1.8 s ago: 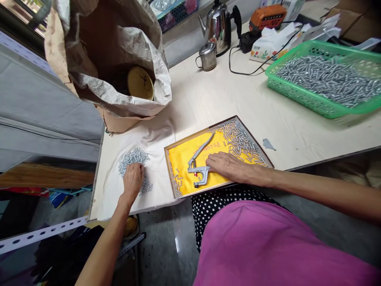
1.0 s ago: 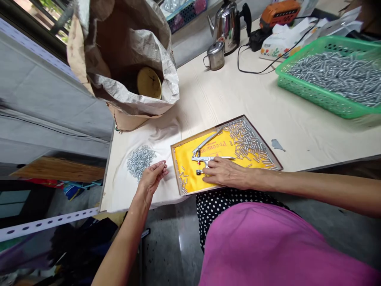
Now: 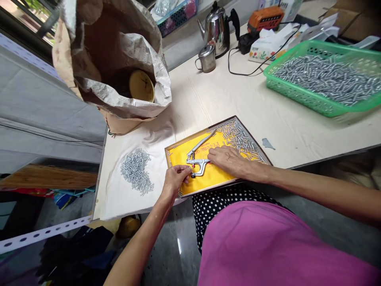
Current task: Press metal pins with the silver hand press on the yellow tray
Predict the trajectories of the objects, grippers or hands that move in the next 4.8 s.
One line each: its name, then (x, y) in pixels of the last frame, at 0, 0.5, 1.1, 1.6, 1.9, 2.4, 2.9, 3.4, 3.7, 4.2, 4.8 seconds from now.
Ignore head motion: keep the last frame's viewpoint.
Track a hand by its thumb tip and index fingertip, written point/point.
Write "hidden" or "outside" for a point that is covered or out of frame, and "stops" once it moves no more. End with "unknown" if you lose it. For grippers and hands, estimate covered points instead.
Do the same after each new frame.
silver hand press: (197, 160) (199, 161) (199, 162) (199, 162) (199, 163) (207, 159) (210, 163) (197, 169) (191, 166) (190, 162) (190, 166)
left hand: (195, 168)/(190, 171) (201, 170)/(194, 175) (202, 172)/(195, 178) (202, 172)/(195, 178) (198, 171)/(194, 177) (210, 165)/(209, 147) (211, 166)/(210, 164) (189, 168)/(189, 167) (145, 173)/(148, 174) (145, 176)/(149, 180) (172, 169)/(171, 170)
right hand: (214, 160)/(213, 163) (215, 160)/(214, 164) (213, 163)/(210, 159) (211, 164)/(206, 145) (212, 163)/(210, 151) (215, 165)/(212, 149) (216, 159)/(216, 162) (212, 167)/(213, 167) (208, 165)/(211, 169) (209, 160)/(209, 165) (208, 164)/(208, 167)

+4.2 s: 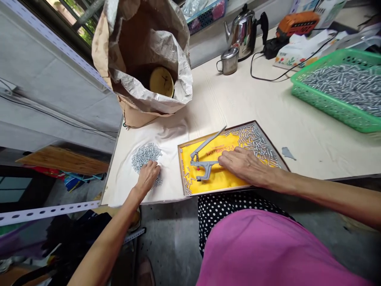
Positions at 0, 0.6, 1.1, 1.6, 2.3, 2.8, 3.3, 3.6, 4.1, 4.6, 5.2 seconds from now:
silver hand press: (204, 160) (203, 165) (212, 162) (211, 163) (210, 164) (210, 164) (211, 165) (212, 165) (208, 165) (210, 166) (210, 167)
small metal pin: hidden (185, 166) (206, 171) (206, 173) (206, 177) stops
left hand: (156, 169)/(158, 174) (186, 165)/(184, 166) (209, 168)/(205, 174) (209, 170)/(206, 176) (209, 174)/(204, 181) (211, 175)/(205, 181) (209, 176)/(206, 185) (211, 176)/(206, 184) (215, 174)/(207, 184) (211, 174)/(205, 180) (210, 175)/(206, 184)
right hand: (225, 161)/(223, 166) (222, 164)/(221, 168) (230, 164)/(229, 165) (229, 165)/(227, 166) (229, 163)/(227, 165) (229, 164)/(227, 166) (230, 164)/(226, 166) (228, 167)/(225, 167) (213, 177)/(213, 178) (219, 172)/(218, 171) (226, 171)/(223, 174)

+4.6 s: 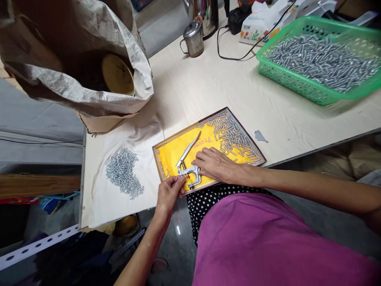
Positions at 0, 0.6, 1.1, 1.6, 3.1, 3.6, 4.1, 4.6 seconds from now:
silver hand press: (189, 166) (190, 170) (191, 170) (191, 170) (196, 160) (200, 162) (193, 159) (187, 168)
left hand: (189, 176)/(186, 182) (189, 177)/(187, 186) (190, 179)/(188, 188) (195, 179)/(186, 190) (201, 170)/(195, 155) (204, 167)/(201, 159) (202, 172)/(202, 169) (140, 175)/(144, 173)
right hand: (198, 171)/(197, 169) (204, 169)/(202, 172) (203, 168)/(202, 171) (200, 163)/(198, 161) (206, 167)/(204, 154) (208, 161)/(205, 162) (202, 155)/(197, 149) (193, 146)/(199, 148)

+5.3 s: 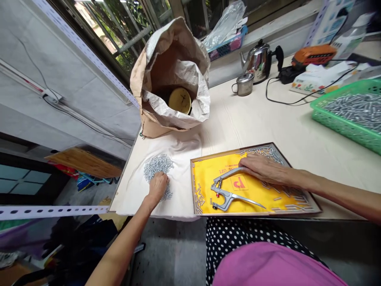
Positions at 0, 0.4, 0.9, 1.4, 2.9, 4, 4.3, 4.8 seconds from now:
silver hand press: (227, 190) (225, 188) (225, 181) (225, 181) (223, 185) (223, 188) (221, 188) (231, 181)
small metal pin: hidden hidden (177, 178) (175, 185) (222, 197) (227, 202) (226, 201) hidden
left hand: (167, 178)/(167, 182) (166, 176)/(166, 180) (177, 175)/(174, 178) (170, 181)/(169, 182) (228, 197)/(220, 200) (237, 201)/(225, 208) (235, 201)/(223, 209) (241, 188)/(238, 171)
right hand: (241, 169)/(245, 173) (239, 168)/(236, 170) (182, 179)/(179, 175) (178, 183)/(179, 186) (252, 189)/(244, 192) (240, 186)/(234, 170) (240, 189)/(239, 174) (240, 189)/(241, 173)

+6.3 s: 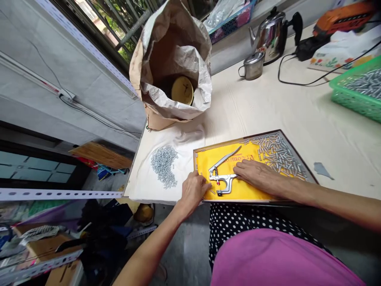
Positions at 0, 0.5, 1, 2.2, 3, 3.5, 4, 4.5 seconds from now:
silver hand press: (222, 173) (221, 173) (226, 174) (226, 173) (226, 174) (227, 175) (227, 175) (231, 171)
small metal pin: hidden hidden (224, 182) (225, 186) (228, 188) (229, 189) (228, 189) hidden
left hand: (203, 180)/(203, 183) (173, 165)/(174, 167) (229, 181)/(223, 186) (230, 185)/(222, 191) (235, 189)/(224, 193) (237, 189)/(226, 192) (234, 188)/(226, 193) (237, 182)/(232, 167)
right hand: (238, 175)/(240, 178) (238, 174)/(240, 178) (247, 174)/(245, 177) (247, 175)/(244, 178) unknown

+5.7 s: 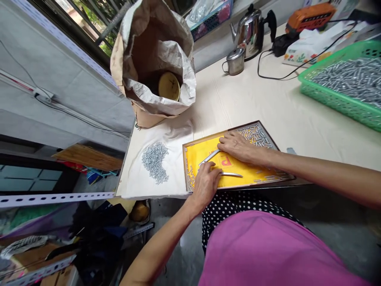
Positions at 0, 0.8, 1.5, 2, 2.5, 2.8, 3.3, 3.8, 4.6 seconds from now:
small metal pin: hidden hidden (164, 162) (163, 170) (192, 170) (207, 180) (198, 175) (210, 177) (211, 180)
left hand: (216, 172)/(219, 170) (164, 154)/(167, 156) (165, 163)/(167, 163) (164, 168)/(164, 170) (193, 170)/(191, 170) (207, 181)/(207, 183) (200, 176)/(197, 177) (214, 175)/(208, 179) (215, 178)/(208, 185)
right hand: (222, 148)/(223, 151) (223, 150)/(222, 152) (164, 160)/(168, 161) (165, 166)/(165, 168) (199, 169)/(200, 170) (221, 175)/(222, 174) (226, 165)/(227, 169) (228, 169)/(227, 172) (227, 174)/(224, 162)

